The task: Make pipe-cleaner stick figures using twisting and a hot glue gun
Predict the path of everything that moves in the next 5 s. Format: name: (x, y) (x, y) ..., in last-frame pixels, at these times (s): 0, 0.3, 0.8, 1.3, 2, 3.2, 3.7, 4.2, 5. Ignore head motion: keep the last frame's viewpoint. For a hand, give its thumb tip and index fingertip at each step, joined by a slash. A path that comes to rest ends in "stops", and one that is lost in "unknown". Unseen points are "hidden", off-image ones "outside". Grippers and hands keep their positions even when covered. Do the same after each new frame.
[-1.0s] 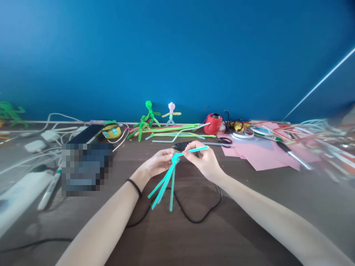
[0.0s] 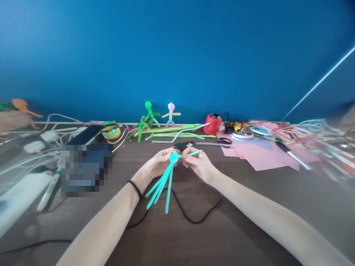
teal pipe-cleaner figure: (174, 160) (175, 160) (176, 160) (177, 160) (182, 149) stops
left hand: (171, 156)/(173, 156) (173, 158)/(174, 158) (173, 158)/(174, 158) (174, 163)/(177, 157) (182, 152)/(179, 149) (181, 150)/(184, 146) (179, 150)/(185, 147) (184, 151)/(187, 148) (184, 152)/(186, 148)
right hand: (183, 157)/(186, 159) (183, 159)/(184, 159) (184, 158)/(180, 158) (185, 157)/(182, 158) (188, 150)/(186, 150) (188, 149)/(188, 150) stops

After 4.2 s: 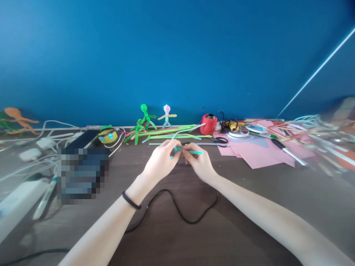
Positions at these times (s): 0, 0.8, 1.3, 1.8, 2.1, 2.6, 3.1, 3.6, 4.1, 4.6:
left hand: (179, 153)/(182, 150) (179, 154)/(181, 150) (180, 153)/(181, 149) (178, 153)/(181, 150) (179, 152)/(180, 150) (181, 152)/(180, 148) (184, 152)/(179, 148) (182, 153)/(178, 148) (181, 151)/(181, 148) (172, 149)/(169, 149)
right hand: (184, 151)/(182, 151) (184, 152)/(184, 151) (185, 150)/(185, 150) (186, 150)/(185, 149) (185, 150)/(186, 150) (189, 147)/(189, 148) (188, 147)/(187, 147) (188, 149)/(188, 150) (186, 150)/(187, 153) (187, 148)/(185, 146)

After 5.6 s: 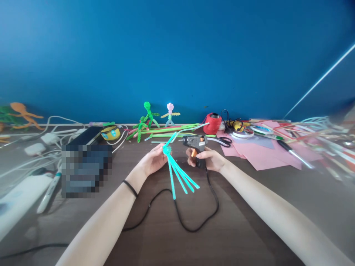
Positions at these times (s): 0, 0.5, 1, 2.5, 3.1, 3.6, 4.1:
black hot glue gun: (196, 144) (192, 148) stops
left hand: (165, 149)/(165, 147) (166, 154)/(167, 153) stops
right hand: (198, 157)/(192, 155) (195, 161)/(192, 162) stops

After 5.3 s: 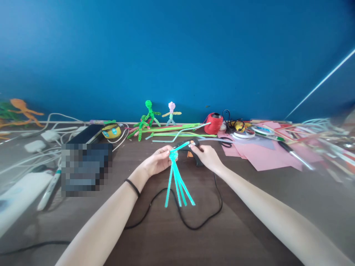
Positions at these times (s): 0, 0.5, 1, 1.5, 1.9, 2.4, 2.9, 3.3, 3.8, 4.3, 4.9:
teal pipe-cleaner figure: (174, 157) (178, 159) (183, 158) (184, 153) (183, 150) (183, 150) (184, 149) (185, 150) (186, 151) (186, 149) (186, 148)
black hot glue gun: (190, 149) (199, 155) stops
left hand: (169, 153)/(171, 154) (175, 155)/(174, 156) (181, 154)/(179, 154) (184, 153)/(180, 146) (182, 150)/(180, 145) (181, 149)/(185, 142) (182, 148)/(183, 144) (184, 147)/(184, 142) (185, 148)/(186, 144) (185, 144)/(186, 145) (190, 147)/(186, 144)

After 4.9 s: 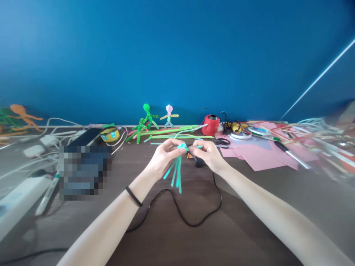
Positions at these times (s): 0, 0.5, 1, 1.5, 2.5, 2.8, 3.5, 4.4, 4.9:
teal pipe-cleaner figure: (182, 150) (183, 150) (184, 149) (183, 149) (182, 148) (182, 149) (173, 150) (165, 150) (166, 150)
black hot glue gun: (194, 156) (194, 156) (194, 156) (194, 156) (194, 156) (194, 156) (189, 150) (190, 146) (190, 146)
left hand: (186, 149)/(182, 146) (184, 148)/(185, 145) (183, 147)/(186, 145) (183, 145)/(186, 142) (182, 144)/(186, 142) (181, 144)/(184, 142) (170, 147)/(174, 143) (163, 147)/(165, 144) (165, 146)/(167, 144)
right hand: (189, 149)/(195, 157) (189, 149)/(195, 157) (189, 149)/(188, 149) (188, 148)/(186, 146) (187, 148)/(189, 148) (189, 149)/(191, 153) (189, 155)/(199, 156) (190, 156)/(190, 162) (188, 155)/(189, 158)

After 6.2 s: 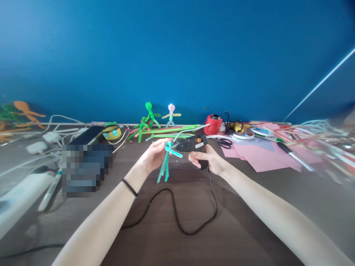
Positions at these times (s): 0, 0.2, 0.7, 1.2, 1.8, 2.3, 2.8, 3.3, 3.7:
teal pipe-cleaner figure: (169, 148) (169, 148) (168, 147) (167, 147) (168, 147) (171, 148) (177, 146) (179, 147) (181, 148)
left hand: (165, 145)/(170, 142) (166, 145)/(170, 141) (166, 143)/(169, 140) (164, 143)/(166, 140) (164, 143)/(167, 140) (168, 144)/(171, 142) (176, 142)/(178, 139) (178, 142)/(178, 143) (180, 143)/(181, 144)
right hand: (191, 154)/(195, 158) (191, 155)/(195, 160) (193, 150)/(192, 154) (196, 143)/(194, 150) (197, 143)/(202, 154) (199, 145)/(204, 151) (193, 151)/(193, 160) (191, 150)/(192, 157) (191, 149)/(192, 155)

